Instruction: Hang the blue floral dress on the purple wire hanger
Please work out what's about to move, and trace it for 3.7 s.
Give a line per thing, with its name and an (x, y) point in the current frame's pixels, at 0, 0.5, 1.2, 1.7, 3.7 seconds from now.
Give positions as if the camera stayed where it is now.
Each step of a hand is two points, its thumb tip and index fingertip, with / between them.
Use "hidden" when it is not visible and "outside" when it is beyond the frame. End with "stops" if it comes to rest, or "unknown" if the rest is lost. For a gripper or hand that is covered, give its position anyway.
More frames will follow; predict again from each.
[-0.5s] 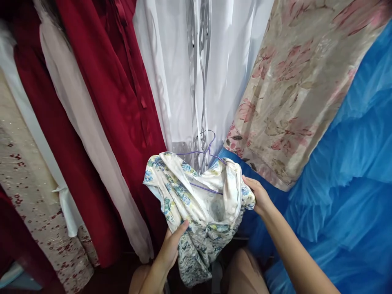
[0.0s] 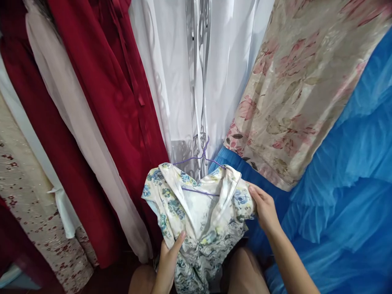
blue floral dress: (199, 225) (201, 218) (209, 207) (207, 207) (257, 252)
left hand: (184, 230)/(179, 222) (198, 248)/(192, 237) (218, 237)/(219, 239) (214, 246)/(214, 250) (218, 251)/(204, 250)
right hand: (249, 189)/(245, 188) (208, 232)/(212, 244) (216, 227)/(219, 242) (210, 165)/(208, 171) (270, 218)/(282, 226)

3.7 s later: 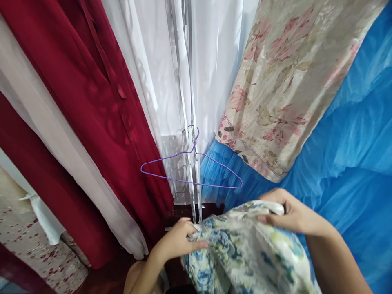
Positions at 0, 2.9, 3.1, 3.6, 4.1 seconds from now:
blue floral dress: (245, 249) (189, 209) (189, 209) (193, 208) (194, 213)
right hand: (258, 215)/(269, 222) (199, 233)/(200, 239) (196, 228)/(199, 239) (198, 216)/(201, 225) (194, 180)/(195, 184)

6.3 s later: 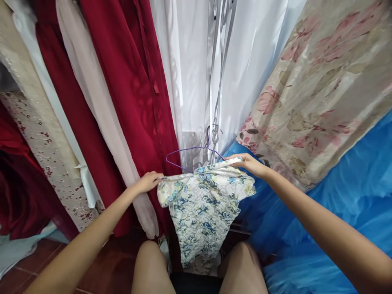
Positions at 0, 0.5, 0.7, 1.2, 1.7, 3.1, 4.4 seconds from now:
blue floral dress: (202, 208) (209, 196) (206, 191) (161, 237) (218, 197) (207, 205) (214, 201)
purple wire hanger: (202, 156) (205, 152) (196, 147) (168, 182) (230, 144) (220, 158) (220, 158)
left hand: (164, 180)/(164, 181) (186, 149)/(187, 146) (183, 149)/(183, 150) (205, 149)/(213, 158) (181, 177)/(190, 177) (201, 228)/(197, 217) (218, 232)/(219, 234)
right hand: (231, 165)/(225, 160) (237, 161)/(238, 167) (227, 156)/(225, 161) (224, 173)/(217, 173) (271, 165)/(264, 170) (212, 218)/(214, 228) (218, 223)/(222, 234)

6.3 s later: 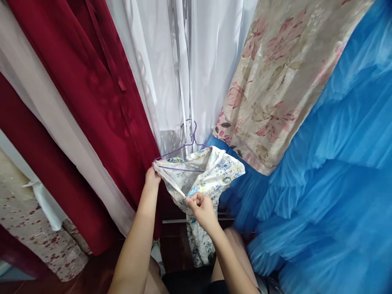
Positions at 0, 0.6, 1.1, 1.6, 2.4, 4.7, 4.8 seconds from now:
blue floral dress: (202, 184) (213, 208) (213, 254) (219, 260) (186, 192) hidden hidden
left hand: (155, 161)/(156, 158) (200, 189)/(204, 191) (204, 257)/(211, 233) (200, 271)/(196, 259) (167, 163)/(170, 161) unknown
right hand: (186, 197)/(190, 204) (214, 205)/(202, 206) (214, 239)/(211, 244) outside/(227, 288) (218, 168)/(216, 171) (233, 253)/(205, 236) (234, 246)/(210, 241)

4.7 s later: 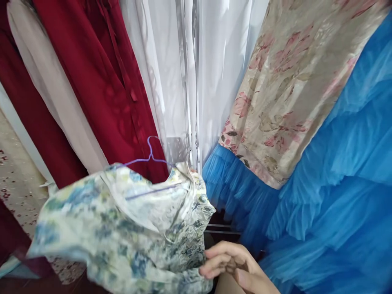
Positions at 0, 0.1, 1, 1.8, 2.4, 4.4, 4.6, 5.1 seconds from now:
blue floral dress: hidden hidden (184, 209) (191, 206) (189, 204) (191, 192) (194, 210) (205, 260)
right hand: (236, 276)/(207, 252) (238, 267)/(212, 258) (196, 222)/(196, 229) (198, 231)/(199, 240) (195, 170)/(197, 180) (193, 199)/(198, 205) (201, 214)/(205, 220) (206, 243)/(209, 245)

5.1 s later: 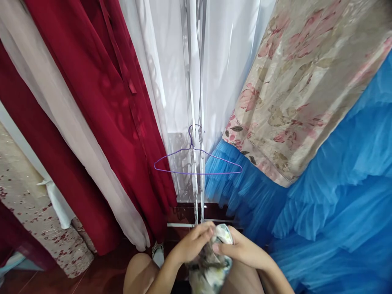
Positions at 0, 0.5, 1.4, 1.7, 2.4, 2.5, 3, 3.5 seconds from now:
blue floral dress: (211, 263) (225, 210) (194, 204) (197, 201) (140, 255) (142, 249) (201, 210) (202, 206)
purple wire hanger: (195, 159) (195, 159) (190, 156) (191, 151) (148, 193) (152, 193) (200, 153) (201, 153)
left hand: (215, 233)/(218, 241) (189, 222)/(191, 216) (160, 152)/(161, 146) (164, 155)/(164, 158) (176, 153)/(184, 164) (188, 161)/(194, 164) (164, 200)/(169, 196) (176, 204)/(174, 197)
right hand: (213, 246)/(216, 247) (233, 164)/(237, 162) (216, 168)/(210, 161) (233, 164)/(240, 171) (206, 186)/(201, 185) (213, 187)/(213, 197) (251, 170)/(245, 171) (252, 165)/(248, 167)

